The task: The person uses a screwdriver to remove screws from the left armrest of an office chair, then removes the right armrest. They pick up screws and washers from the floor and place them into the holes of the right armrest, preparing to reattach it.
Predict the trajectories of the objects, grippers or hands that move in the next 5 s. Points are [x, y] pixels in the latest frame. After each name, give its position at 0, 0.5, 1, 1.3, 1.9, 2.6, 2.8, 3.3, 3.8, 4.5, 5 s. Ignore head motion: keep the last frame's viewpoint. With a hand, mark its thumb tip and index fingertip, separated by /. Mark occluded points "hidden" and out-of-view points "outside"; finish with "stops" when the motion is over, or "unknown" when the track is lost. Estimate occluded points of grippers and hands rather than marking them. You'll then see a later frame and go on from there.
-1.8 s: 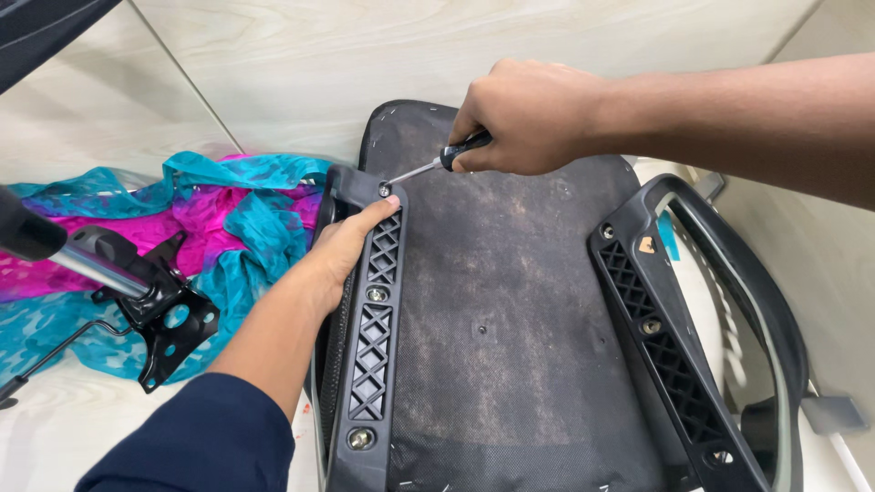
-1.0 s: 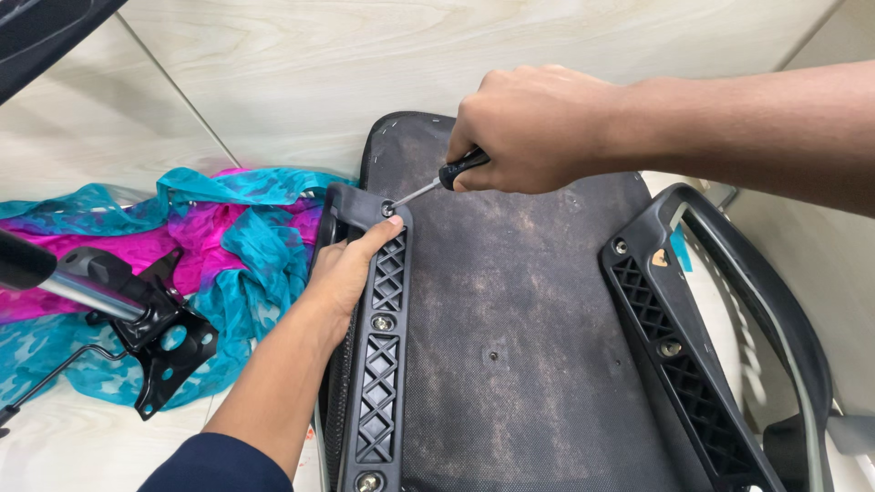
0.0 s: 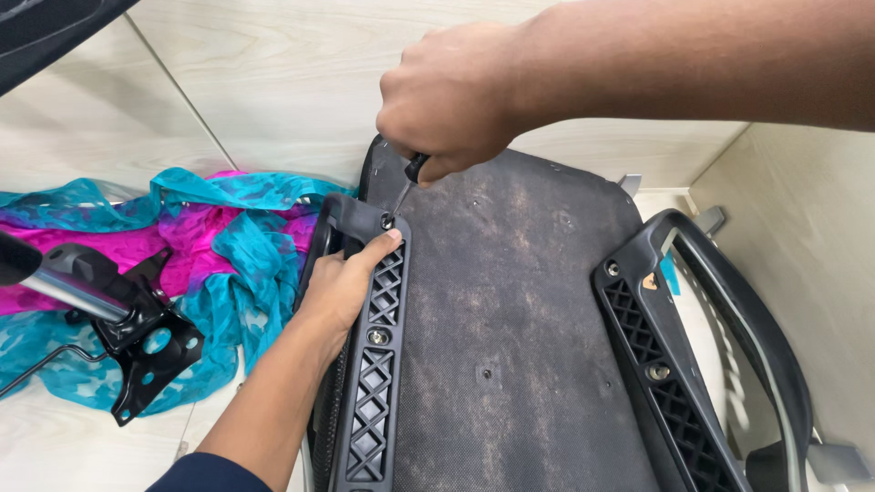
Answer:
black-handled screwdriver: [414, 171] [414, 171] [411, 155] [394, 154] [379, 154] [401, 157] [410, 151] [411, 155] [441, 194] [438, 197] [421, 211]
right hand: [432, 184]/[450, 144] [450, 160]/[422, 133] [450, 140]/[419, 93] [392, 138]/[366, 96] [352, 130]/[355, 80] [382, 125]/[398, 92] [396, 119]/[381, 64] [394, 128]/[408, 101] [464, 198]/[428, 184] [451, 204]/[428, 200] [440, 214]/[427, 211]

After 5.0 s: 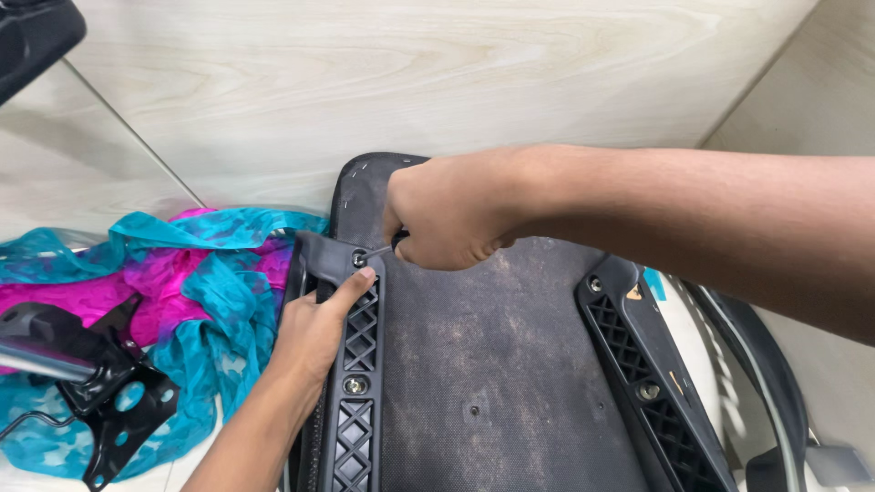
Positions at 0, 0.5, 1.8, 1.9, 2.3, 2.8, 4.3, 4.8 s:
black-handled screwdriver: [399, 241] [404, 224] [371, 241] [371, 240] [368, 247] [371, 251] hidden [367, 243]
left hand: [369, 274]/[371, 298] [367, 275]/[372, 296] [361, 273]/[368, 297] [361, 275]/[367, 298] [365, 275]/[364, 303] [365, 273]/[351, 299] [369, 292]/[371, 305] [367, 292]/[368, 302]
right hand: [418, 245]/[406, 239] [436, 207]/[457, 203] [408, 208]/[414, 209] [406, 204]/[419, 210] [407, 231]/[427, 240] [390, 250]/[438, 237] [405, 238]/[418, 238] [404, 204]/[420, 213]

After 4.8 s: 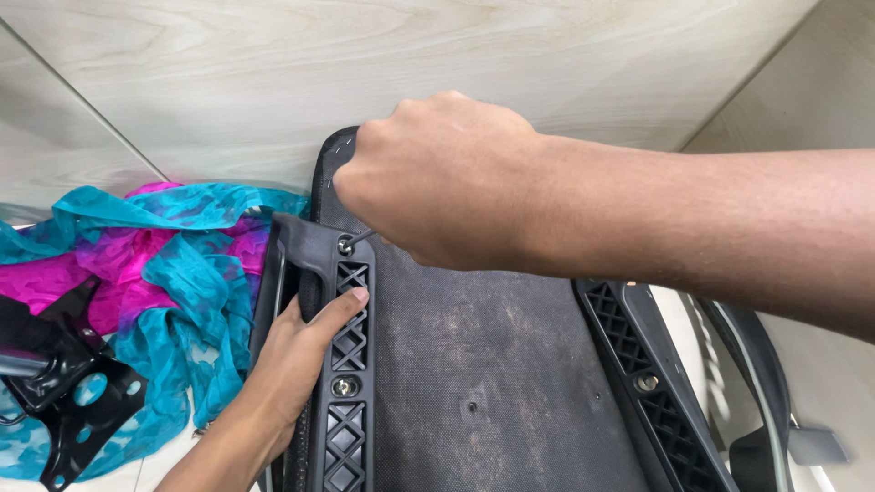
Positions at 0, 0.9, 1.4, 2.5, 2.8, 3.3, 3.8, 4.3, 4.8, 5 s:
black-handled screwdriver: [365, 235] [368, 242] [429, 308] [528, 362] [536, 374] [652, 374] [683, 390] [702, 395] [723, 408] [709, 411]
black office chair seat: [484, 355] [484, 355] [484, 355] [493, 380] [509, 381] [530, 369] [536, 397] [536, 397] [536, 397] [526, 401]
black plastic lattice armrest: [652, 383] [652, 383] [652, 383] [652, 383] [652, 383] [652, 383] [641, 403] [645, 398] [652, 388] [649, 388]
left hand: [360, 286]/[358, 295] [355, 289]/[357, 304] [371, 326]/[305, 305] [388, 389]/[299, 364] [404, 390]/[296, 337] [516, 418]/[427, 367] [594, 484]/[551, 447] outside/[645, 489] outside outside
right hand: [408, 192]/[426, 204] [385, 244]/[450, 233] [430, 345]/[451, 334] [517, 383]/[523, 408] [530, 400]/[538, 421] [636, 404]/[637, 424] [658, 435]/[687, 440] [669, 442]/[680, 430] [678, 458]/[698, 434] [675, 456]/[676, 438]

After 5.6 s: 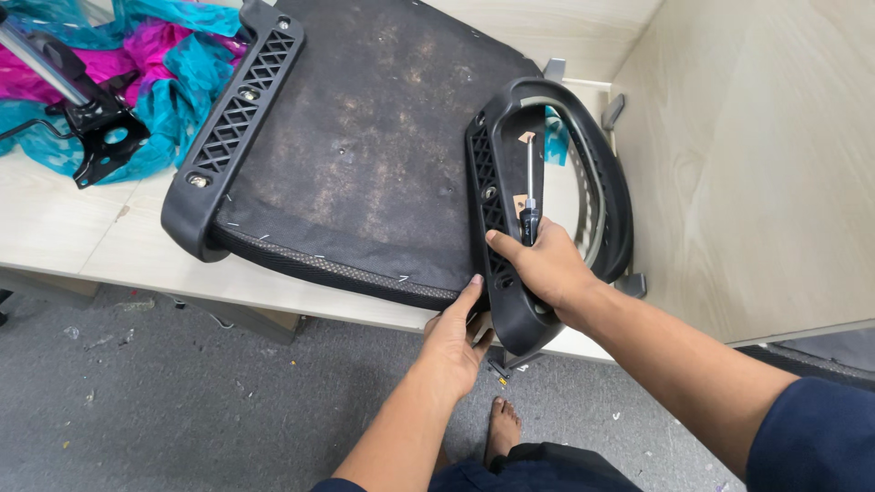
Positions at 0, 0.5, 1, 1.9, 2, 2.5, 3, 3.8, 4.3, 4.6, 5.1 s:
black-handled screwdriver: [529, 215] [586, 204] [637, 189] [665, 168] [660, 169] [625, 155] [572, 148] [613, 168] [625, 176] stops
black office chair seat: [373, 148] [382, 149] [388, 149] [390, 122] [395, 124] [409, 126] [405, 127] [411, 119] [408, 124] [409, 126] [413, 129]
black plastic lattice armrest: [496, 205] [547, 194] [592, 184] [621, 164] [618, 162] [587, 155] [549, 160] [560, 158] [577, 157] stops
left hand: [479, 280]/[481, 290] [474, 275]/[464, 292] [451, 259]/[458, 293] [449, 218]/[456, 258] [456, 218]/[458, 252] [470, 218]/[473, 252] [470, 217]/[463, 255] [471, 217]/[476, 257] [475, 219]/[489, 241] [480, 220]/[482, 243] [476, 231]/[479, 252]
right hand: [491, 235]/[502, 239] [539, 211]/[531, 224] [598, 197]/[585, 209] [627, 171]/[613, 199] [624, 173]/[609, 201] [597, 153]/[574, 175] [562, 159]/[580, 167] [569, 167]/[554, 204] [588, 160]/[557, 185] [584, 160]/[562, 191] [573, 165]/[561, 205]

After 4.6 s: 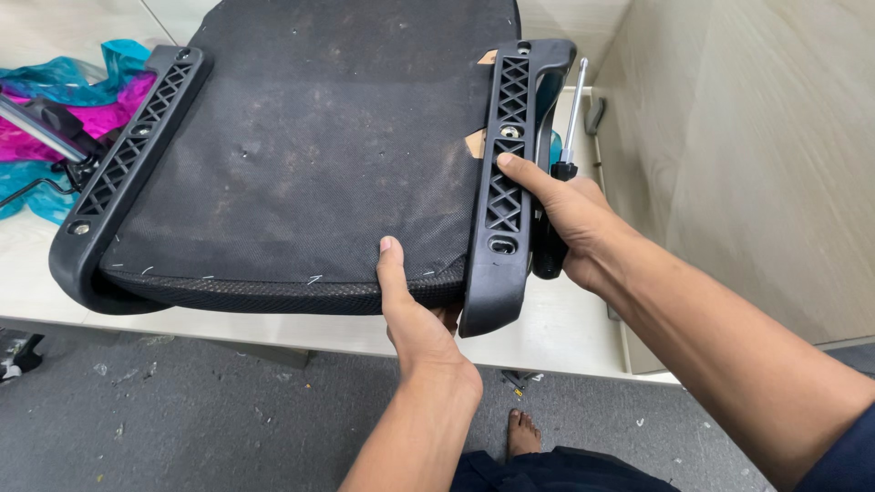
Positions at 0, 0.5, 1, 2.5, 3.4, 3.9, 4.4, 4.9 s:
black-handled screwdriver: [563, 168] [559, 169] [552, 173] [543, 173] [538, 175] [548, 178] [547, 177] [547, 168]
black office chair seat: [319, 145] [324, 148] [315, 147] [310, 150] [307, 149] [314, 162] [324, 153] [313, 136]
black plastic lattice armrest: [507, 161] [498, 164] [490, 163] [484, 162] [484, 165] [487, 169] [493, 166] [494, 157]
left hand: [384, 238]/[422, 257] [384, 250]/[424, 266] [449, 254]/[467, 272] [454, 266]/[455, 268] [457, 271]/[450, 274] [463, 274]/[476, 280] [464, 272]/[483, 282] [480, 282]/[479, 270]
right hand: [504, 162]/[501, 195] [492, 168]/[499, 211] [483, 174]/[493, 212] [476, 174]/[498, 209] [481, 178]/[483, 214] [485, 181]/[487, 204] [492, 175]/[487, 197] [490, 159]/[485, 187]

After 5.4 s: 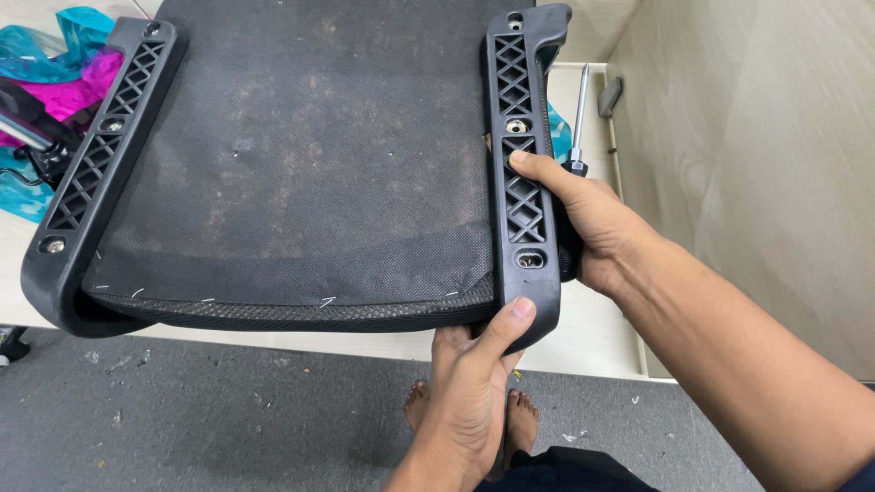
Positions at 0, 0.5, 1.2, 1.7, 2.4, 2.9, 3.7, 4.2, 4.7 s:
black-handled screwdriver: [576, 164] [566, 162] [556, 160] [553, 162] [563, 154] [559, 155] [562, 155] [563, 156] [573, 150]
black plastic lattice armrest: [521, 154] [516, 156] [505, 155] [503, 154] [510, 145] [508, 149] [506, 148] [506, 145] [515, 144]
left hand: [525, 304]/[515, 283] [519, 306]/[516, 291] [510, 312]/[503, 285] [509, 314]/[490, 287] [511, 307]/[508, 276] [443, 273]/[457, 303] [502, 303]/[444, 289] [568, 306]/[375, 331] [570, 298]/[389, 283]
right hand: [517, 159]/[505, 187] [516, 164]/[503, 189] [501, 165]/[498, 185] [499, 163]/[491, 188] [505, 152]/[498, 177] [503, 159]/[496, 179] [503, 157]/[495, 179] [501, 154]/[492, 169] [510, 152]/[496, 165]

